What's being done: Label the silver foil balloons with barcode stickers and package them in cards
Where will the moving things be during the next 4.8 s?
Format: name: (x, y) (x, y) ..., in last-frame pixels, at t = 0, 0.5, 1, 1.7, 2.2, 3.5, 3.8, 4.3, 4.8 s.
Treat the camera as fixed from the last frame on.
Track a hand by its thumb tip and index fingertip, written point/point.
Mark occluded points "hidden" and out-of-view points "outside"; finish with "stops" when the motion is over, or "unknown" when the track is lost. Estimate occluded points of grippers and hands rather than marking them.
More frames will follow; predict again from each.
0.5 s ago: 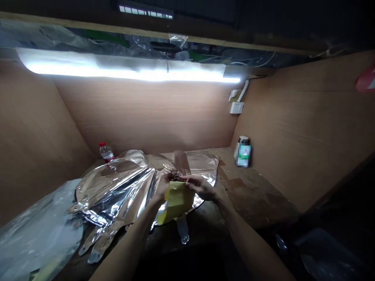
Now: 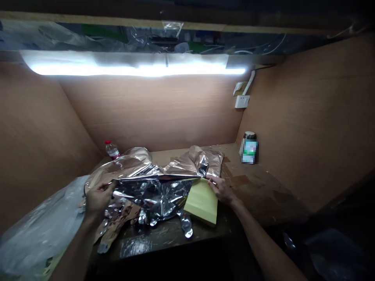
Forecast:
yellow barcode sticker sheet: (202, 203) (196, 222) (208, 157) (175, 223) (172, 226) (161, 271) (158, 276) (163, 276) (165, 276)
silver foil balloon: (157, 195) (118, 181) (115, 185) (116, 189) stops
left hand: (118, 182)/(114, 186) (133, 196)/(133, 187) (146, 203)/(144, 192) (173, 219)/(176, 207) (168, 237)/(170, 208) (161, 224)/(161, 230) (161, 226)/(161, 234) (164, 227)/(159, 239) (167, 230)/(167, 239)
right hand: (210, 182)/(206, 180) (207, 201)/(205, 206) (206, 149)/(207, 155) (186, 236)/(181, 212) (181, 254)/(178, 203) (174, 232)/(166, 223) (172, 234)/(165, 230) (175, 234)/(168, 230) (182, 233)/(178, 231)

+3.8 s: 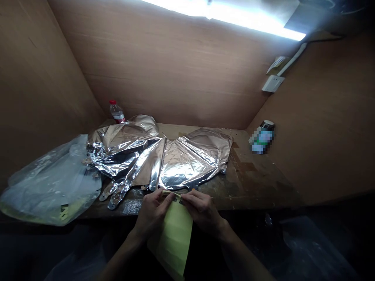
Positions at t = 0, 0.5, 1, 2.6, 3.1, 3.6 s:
yellow barcode sticker sheet: (173, 234) (178, 235) (179, 235) (229, 210) (208, 215) (188, 219)
silver foil balloon: (192, 159) (192, 159) (192, 159) (197, 158) (133, 149) (129, 153)
left hand: (175, 194)/(173, 201) (178, 195)/(171, 204) (180, 198)/(178, 205) (205, 160)/(199, 164) (172, 174)/(172, 174) (184, 191)/(182, 203)
right hand: (186, 203)/(178, 198) (189, 203)/(183, 199) (196, 203)/(192, 201) (236, 196)/(237, 205) (212, 192)/(209, 201) (193, 206)/(185, 203)

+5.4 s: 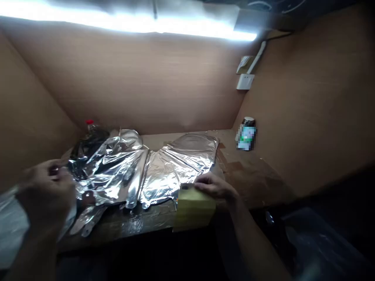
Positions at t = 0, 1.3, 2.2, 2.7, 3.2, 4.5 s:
yellow barcode sticker sheet: (195, 209) (182, 253) (212, 220) (207, 206) (201, 207) (205, 210)
silver foil balloon: (179, 166) (179, 166) (180, 164) (182, 164) (179, 162) (98, 172)
left hand: (99, 173)/(104, 173) (181, 232)/(184, 234) (197, 174)/(192, 175) (192, 162)/(186, 169) (198, 170)/(201, 164) (108, 188)/(107, 176)
right hand: (194, 186)/(197, 192) (174, 193)/(178, 192) (219, 207)/(222, 212) (203, 183)/(205, 186) (200, 182)/(200, 184) (203, 196)/(213, 200)

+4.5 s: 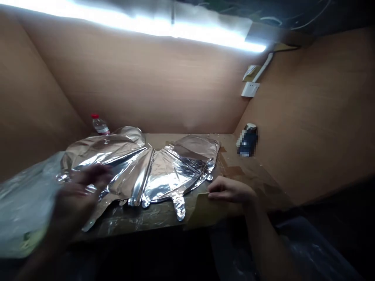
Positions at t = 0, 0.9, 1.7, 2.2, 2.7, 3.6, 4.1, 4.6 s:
yellow barcode sticker sheet: (206, 211) (156, 220) (154, 242) (153, 250) (154, 248) (185, 232) (204, 232) (188, 215)
silver foil balloon: (180, 168) (180, 168) (180, 168) (180, 168) (180, 168) (180, 168) (184, 163) (160, 164)
left hand: (114, 183)/(113, 171) (154, 201)/(153, 203) (165, 206)/(167, 214) (165, 208)/(163, 220) (162, 207)/(161, 220) (190, 199)/(190, 202) (191, 168)/(182, 173) unknown
right hand: (205, 197)/(214, 202) (173, 205)/(166, 197) (174, 215)/(166, 215) (174, 218)/(165, 220) (172, 221)/(166, 223) (195, 213)/(195, 217) (211, 200)/(213, 206) (200, 195)/(196, 197)

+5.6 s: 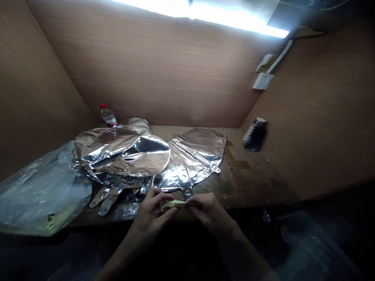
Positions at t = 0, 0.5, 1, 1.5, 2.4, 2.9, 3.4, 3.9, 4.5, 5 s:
yellow barcode sticker sheet: (175, 205) (182, 221) (181, 221) (192, 232) (223, 215) (211, 202) (207, 206) (207, 199) (211, 198) (208, 201)
silver foil balloon: (192, 159) (192, 159) (192, 159) (192, 159) (195, 156) (198, 159) (195, 156) (195, 156) (192, 157) (178, 152)
left hand: (175, 207)/(176, 199) (181, 200)/(180, 209) (178, 200)/(178, 208) (187, 224)/(192, 223) (200, 174)/(195, 175) (199, 168)/(192, 173) (209, 165)/(203, 165) (207, 165)/(197, 162) (204, 163)/(195, 166) (149, 130)/(149, 138)
right hand: (189, 209)/(183, 208) (191, 208)/(183, 203) (189, 209)/(181, 206) (187, 180)/(188, 182) (229, 206)/(229, 210) (211, 187)/(212, 189) (206, 182)/(206, 182) (208, 178)/(208, 178) (205, 174)/(200, 171) (208, 175)/(203, 172)

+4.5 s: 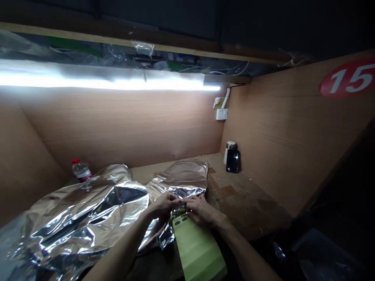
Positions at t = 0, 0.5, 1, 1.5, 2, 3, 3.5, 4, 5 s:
yellow barcode sticker sheet: (197, 249) (197, 254) (211, 252) (165, 280) outside outside (197, 249) (206, 253) (205, 245)
silver foil balloon: (174, 197) (160, 195) (84, 219) (84, 219) (84, 219) (84, 219) (84, 219) (84, 219) hidden
silver foil balloon: hidden hidden (165, 203) (165, 203) (165, 203) (172, 199) (178, 201) (178, 198) hidden
left hand: (184, 203)/(177, 209) (121, 181)/(122, 189) (81, 245)/(77, 224) (160, 249)/(164, 258) outside (195, 212)/(187, 212) (188, 200)/(182, 207) (193, 201)/(184, 197) unknown
right hand: (188, 216)/(182, 214) (192, 216)/(187, 213) (208, 232)/(211, 239) (173, 253)/(163, 246) (175, 228)/(173, 229) (214, 270)/(216, 279) (198, 217)/(200, 221) (202, 217)/(201, 220) (203, 209)/(202, 213)

